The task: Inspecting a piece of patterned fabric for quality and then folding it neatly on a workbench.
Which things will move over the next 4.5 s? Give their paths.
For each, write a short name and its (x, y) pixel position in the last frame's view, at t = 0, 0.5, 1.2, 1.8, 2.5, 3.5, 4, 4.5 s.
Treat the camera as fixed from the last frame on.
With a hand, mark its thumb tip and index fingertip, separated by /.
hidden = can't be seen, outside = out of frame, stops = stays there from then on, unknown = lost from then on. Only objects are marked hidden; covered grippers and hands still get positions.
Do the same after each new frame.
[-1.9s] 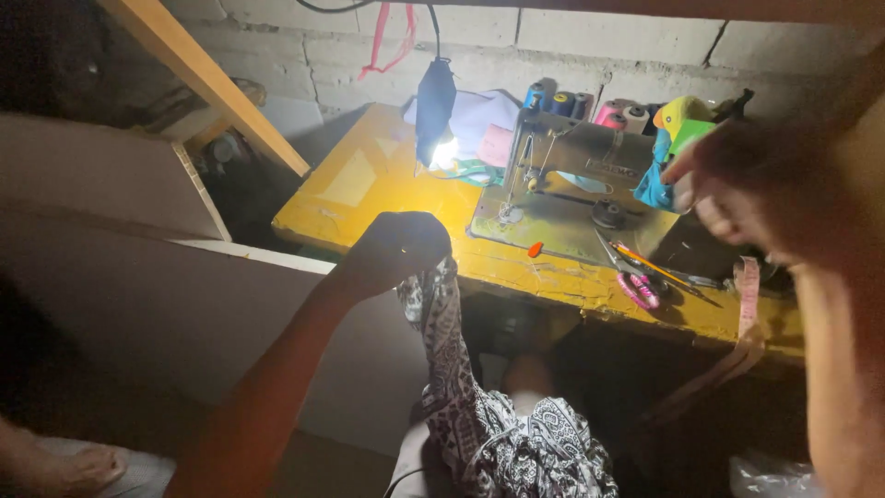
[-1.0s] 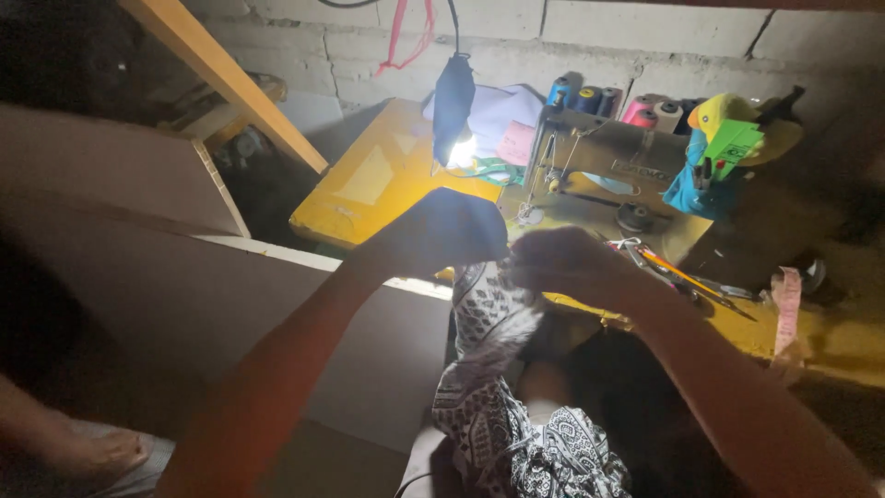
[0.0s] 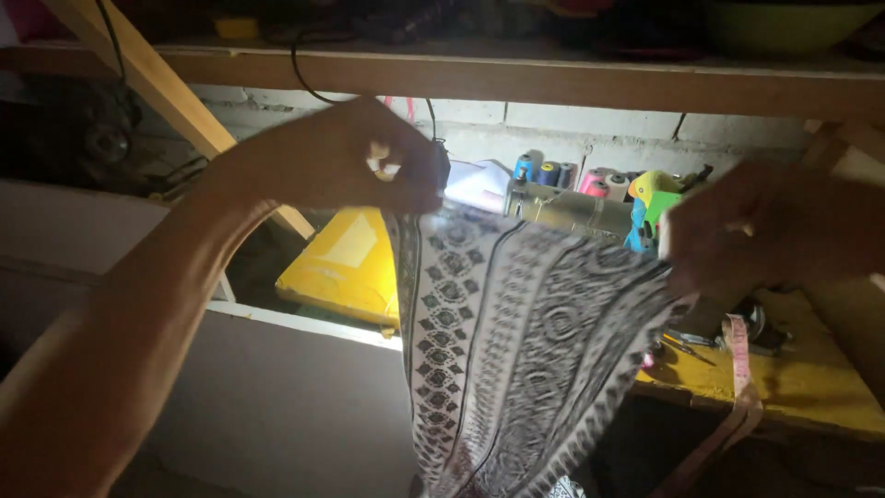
black and white patterned garment: (512, 346) (499, 347) (503, 374) (519, 437) (502, 390) (509, 340) (516, 314) (496, 306)
left hand: (436, 202)/(425, 215) (402, 243)/(417, 244) (376, 260)/(381, 301) (507, 316)/(522, 285) (504, 280)/(515, 275) (401, 228)/(402, 253) (438, 221)/(428, 235) (400, 200)/(377, 188)
right hand: (674, 290)/(690, 299) (637, 347)/(603, 324) (630, 345)/(625, 339) (554, 334)/(550, 344) (589, 331)/(602, 334) (615, 283)/(611, 275) (637, 211)/(646, 193) (633, 264)/(640, 235)

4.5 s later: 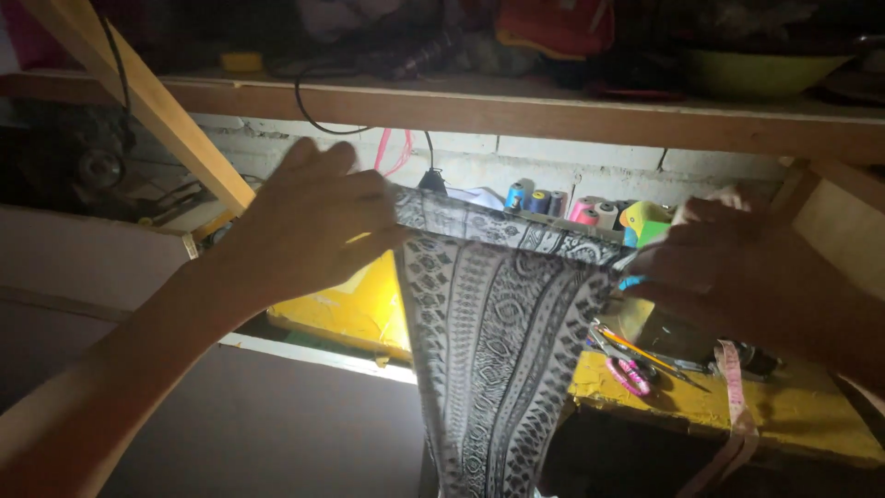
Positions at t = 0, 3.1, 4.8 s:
black and white patterned garment: (498, 339) outside outside
left hand: (402, 234)/(379, 222) (515, 403)/(520, 373) (783, 403)/(816, 389)
right hand: (630, 296)/(635, 268) (761, 406)/(733, 355) unknown

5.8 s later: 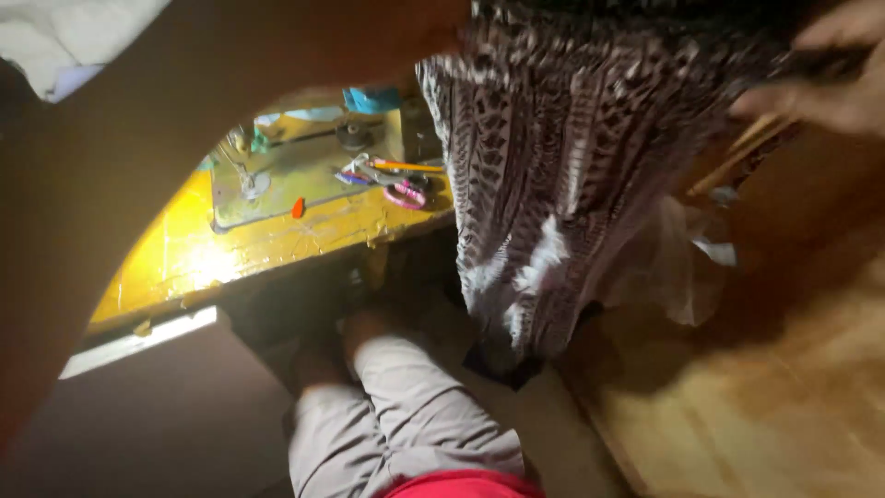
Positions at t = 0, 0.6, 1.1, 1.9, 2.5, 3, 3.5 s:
black and white patterned garment: (574, 159) (532, 205) (502, 248) (516, 247) (499, 218) (515, 231) (294, 475)
left hand: (471, 129)/(490, 137) (364, 73)/(400, 99) (387, 142)/(396, 156) (401, 148)/(388, 160) (412, 104)/(422, 84) (346, 142)/(368, 114) outside
right hand: (725, 115)/(746, 96) (638, 174)/(665, 174) (617, 196)/(607, 204) (620, 178)/(650, 157) (599, 144)/(612, 136) (653, 177)/(638, 158) outside

